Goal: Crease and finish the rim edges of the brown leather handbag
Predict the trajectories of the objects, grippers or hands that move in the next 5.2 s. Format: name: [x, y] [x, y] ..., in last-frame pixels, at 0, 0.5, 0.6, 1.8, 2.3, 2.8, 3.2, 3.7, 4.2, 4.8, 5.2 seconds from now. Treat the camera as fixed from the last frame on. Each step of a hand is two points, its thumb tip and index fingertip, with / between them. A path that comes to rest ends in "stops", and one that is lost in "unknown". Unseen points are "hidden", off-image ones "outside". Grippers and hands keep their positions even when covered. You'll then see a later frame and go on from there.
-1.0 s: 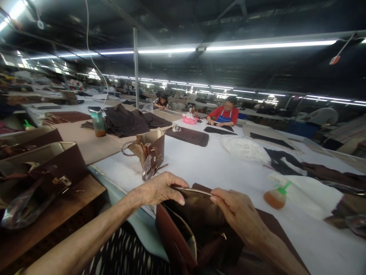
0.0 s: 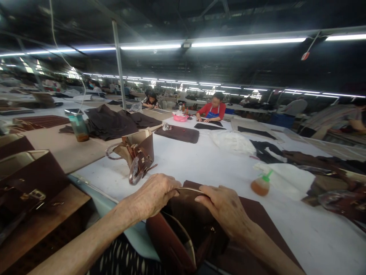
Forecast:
brown leather handbag: [186, 231] [186, 230] [184, 231] [214, 234] [217, 242] [212, 245] [208, 241] [201, 228] [179, 236] [175, 236] [169, 234]
left hand: [176, 191]/[173, 198] [178, 193]/[176, 199] [177, 193]/[176, 200] [193, 191]/[194, 189] [197, 193]/[196, 197] [193, 193]/[192, 196] [193, 197]/[188, 188] [185, 226]/[163, 185] [150, 218]/[162, 209] [147, 208]/[159, 202] [150, 204]/[158, 202]
right hand: [199, 197]/[202, 198] [199, 191]/[204, 199] [194, 191]/[198, 200] [212, 187]/[217, 201] [212, 193]/[215, 205] [208, 202]/[203, 201] [189, 193]/[192, 195] [193, 178]/[196, 182] [208, 194]/[216, 202] [203, 202]/[208, 206] [195, 202]/[186, 202]

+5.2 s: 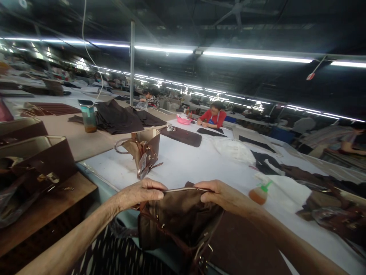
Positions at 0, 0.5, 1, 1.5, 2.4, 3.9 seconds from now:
brown leather handbag: [180, 225] [180, 222] [184, 226] [183, 226] [180, 226] [172, 231]
left hand: [165, 197]/[168, 196] [160, 193]/[170, 193] [180, 198]/[190, 191] [186, 193]/[189, 193] [172, 194]/[179, 180] [145, 215]/[150, 200]
right hand: [204, 200]/[195, 200] [200, 194]/[195, 200] [201, 194]/[201, 201] [199, 194]/[203, 203] [192, 188]/[201, 198] [170, 192]/[179, 201]

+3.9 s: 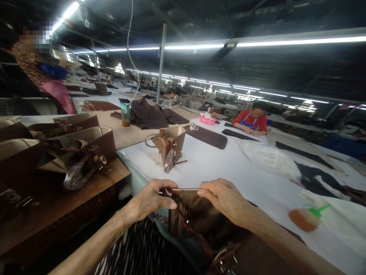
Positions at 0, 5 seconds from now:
brown leather handbag: [203, 229] [220, 213]
left hand: [177, 206]/[181, 194] [192, 205]/[185, 170]

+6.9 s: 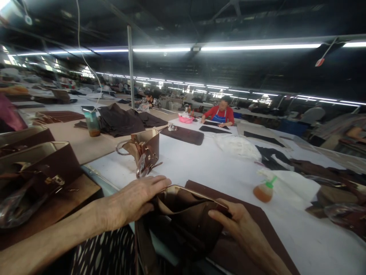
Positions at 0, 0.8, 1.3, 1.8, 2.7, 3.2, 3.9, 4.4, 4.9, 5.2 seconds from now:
brown leather handbag: [180, 228] [192, 231] [193, 228] [193, 224] [194, 223] stops
left hand: [148, 205]/[172, 186] [186, 230]/[200, 212] [184, 228]/[192, 212] [177, 210]/[189, 213] [180, 216]/[196, 211] [169, 219]/[189, 220] [171, 217]/[188, 219] [170, 235]/[179, 225] [181, 234]/[185, 235] [181, 222]/[182, 233]
right hand: [212, 211]/[215, 217] [213, 210]/[213, 217] [214, 207]/[212, 202] [213, 204]/[212, 204] [214, 202]/[212, 202] [215, 199]/[216, 207] [215, 198]/[214, 204] [215, 196]/[214, 202] [215, 197]/[217, 207] [214, 198]/[219, 210]

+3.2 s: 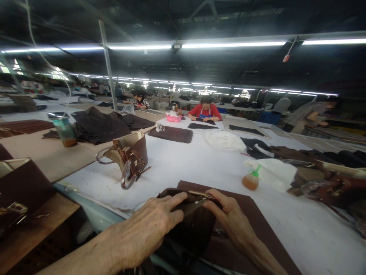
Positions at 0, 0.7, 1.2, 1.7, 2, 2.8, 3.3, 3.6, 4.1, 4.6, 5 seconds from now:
brown leather handbag: [186, 229] [185, 227] [185, 228] [186, 230] [188, 228] [185, 228] [184, 227] [187, 223] [178, 227] [179, 229] [181, 229]
left hand: [157, 233]/[180, 229] [160, 230]/[179, 228] [160, 251]/[170, 236] [173, 246]/[177, 247] [171, 233]/[173, 244] [175, 232]/[180, 244] [167, 207]/[173, 212] [164, 233]/[177, 223] [166, 194]/[159, 200] [169, 199]/[160, 200] [172, 200]/[164, 200]
right hand: [205, 200]/[207, 208] [206, 198]/[206, 204] [206, 196]/[206, 203] [206, 197]/[208, 207] [205, 199]/[211, 210] [205, 200]/[212, 212] [205, 196]/[204, 200] [206, 195]/[204, 200] [202, 191]/[205, 200] [202, 194]/[206, 202] [205, 197]/[202, 197]

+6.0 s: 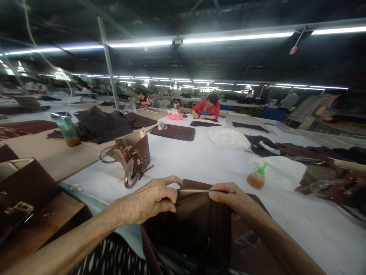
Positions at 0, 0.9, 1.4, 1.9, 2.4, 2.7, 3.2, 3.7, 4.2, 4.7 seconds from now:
brown leather handbag: [186, 233] [187, 232] [186, 231] [186, 230] [185, 228] [186, 228] [186, 232] [186, 232] [186, 236] [184, 240]
left hand: [177, 209]/[172, 213] [176, 212]/[183, 180] [169, 203]/[178, 200] [175, 200]/[178, 202] [177, 199]/[177, 202] [178, 197]/[178, 201] [181, 200]/[181, 206] [180, 202]/[181, 206] [180, 207]/[182, 209] [179, 210]/[180, 208]
right hand: [209, 195]/[209, 201] [209, 194]/[209, 200] [211, 196]/[209, 206] [210, 195]/[209, 204] [212, 196]/[214, 205] [213, 193]/[207, 194] [202, 203]/[200, 194] [204, 199]/[203, 201] [201, 196]/[207, 205] [181, 196]/[192, 209]

